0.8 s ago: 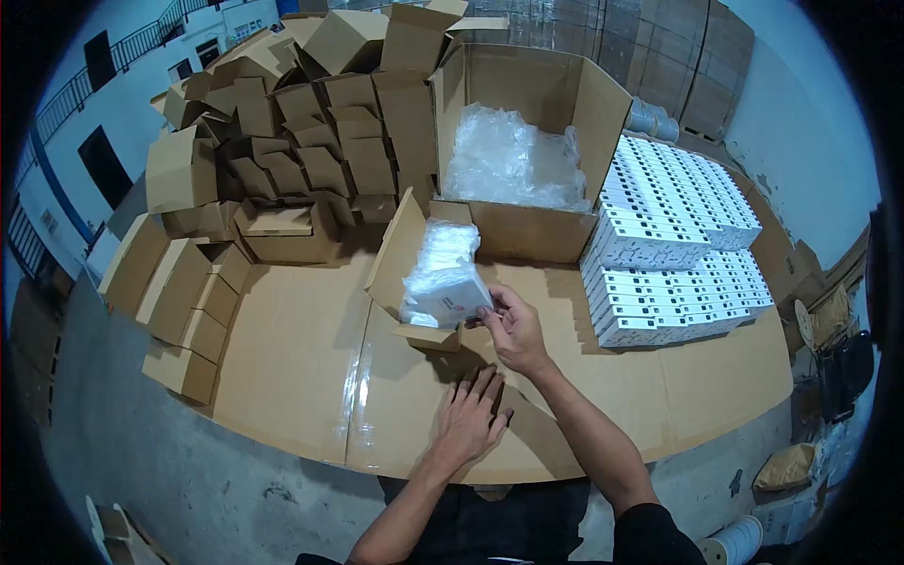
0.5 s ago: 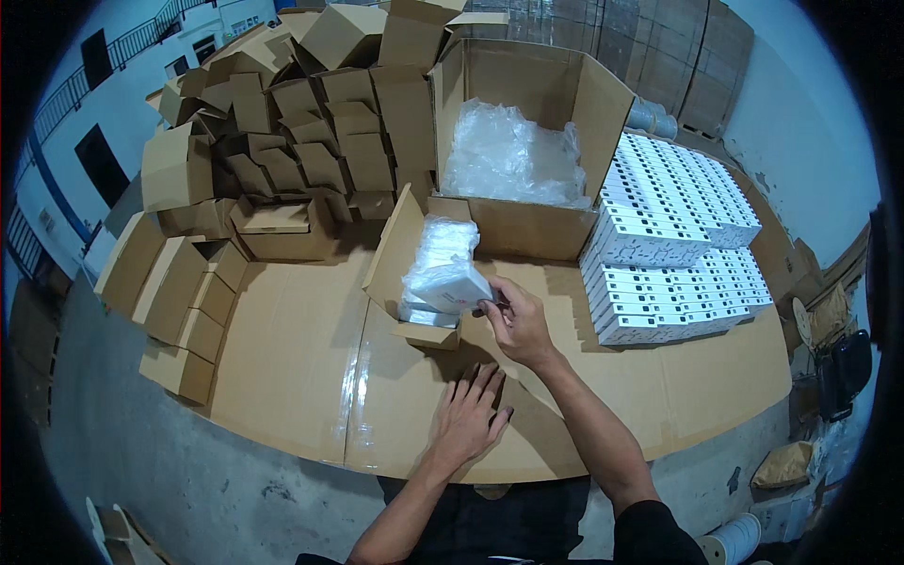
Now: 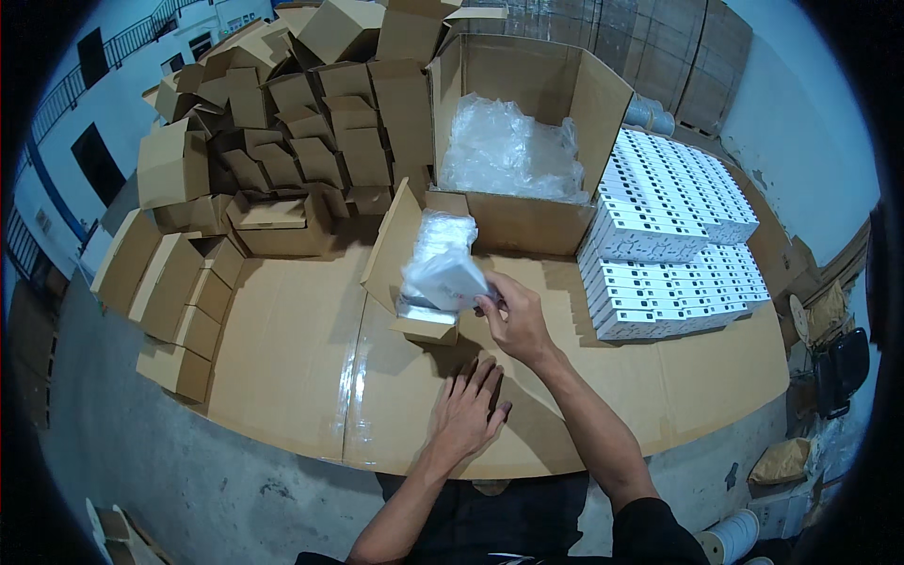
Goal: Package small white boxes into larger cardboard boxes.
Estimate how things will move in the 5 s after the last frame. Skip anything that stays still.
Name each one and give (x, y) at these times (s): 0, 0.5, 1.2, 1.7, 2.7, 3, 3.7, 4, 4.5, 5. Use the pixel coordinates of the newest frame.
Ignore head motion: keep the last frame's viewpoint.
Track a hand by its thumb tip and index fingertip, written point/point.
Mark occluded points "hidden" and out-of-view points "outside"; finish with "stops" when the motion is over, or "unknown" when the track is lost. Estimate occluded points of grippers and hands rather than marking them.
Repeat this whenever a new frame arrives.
small white box in clear plastic bag: (453, 280) (428, 296) (425, 306) (430, 303) hidden hidden hidden hidden hidden hidden
long brown cardboard box with hinged lid: (425, 268) (425, 268) (425, 268) (425, 268) (435, 285) (473, 344) (491, 382) (492, 387) (499, 395) (504, 393)
left hand: (507, 405)/(496, 369) (506, 405)/(494, 369) (504, 408)/(492, 372) (494, 394)/(478, 359) (450, 336)/(390, 311) (445, 399)/(415, 350) (448, 410)/(413, 367) (454, 413)/(416, 366) (436, 413)/(430, 358) (438, 423)/(413, 379)
right hand: (481, 296)/(481, 278) (465, 308)/(426, 274) (435, 336)/(426, 298) (576, 344)/(557, 319) (564, 421)/(570, 393) (543, 410)/(565, 373) (532, 419)/(571, 395) (531, 420)/(565, 401) (533, 425)/(551, 418) (528, 430)/(548, 421)

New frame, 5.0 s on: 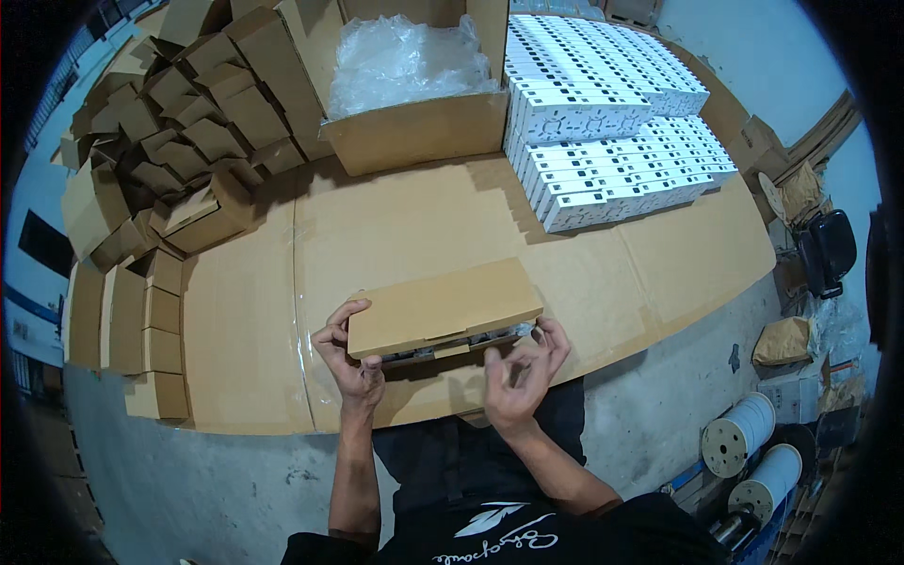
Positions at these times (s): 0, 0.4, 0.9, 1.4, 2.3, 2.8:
left hand: (378, 368)/(348, 325) (385, 363)/(360, 323) (388, 363)/(369, 338) stops
right hand: (487, 351)/(506, 337) (465, 366)/(476, 348) (487, 364)/(494, 345) (468, 368)/(482, 349) (519, 328)/(520, 319) (516, 326)/(521, 316)

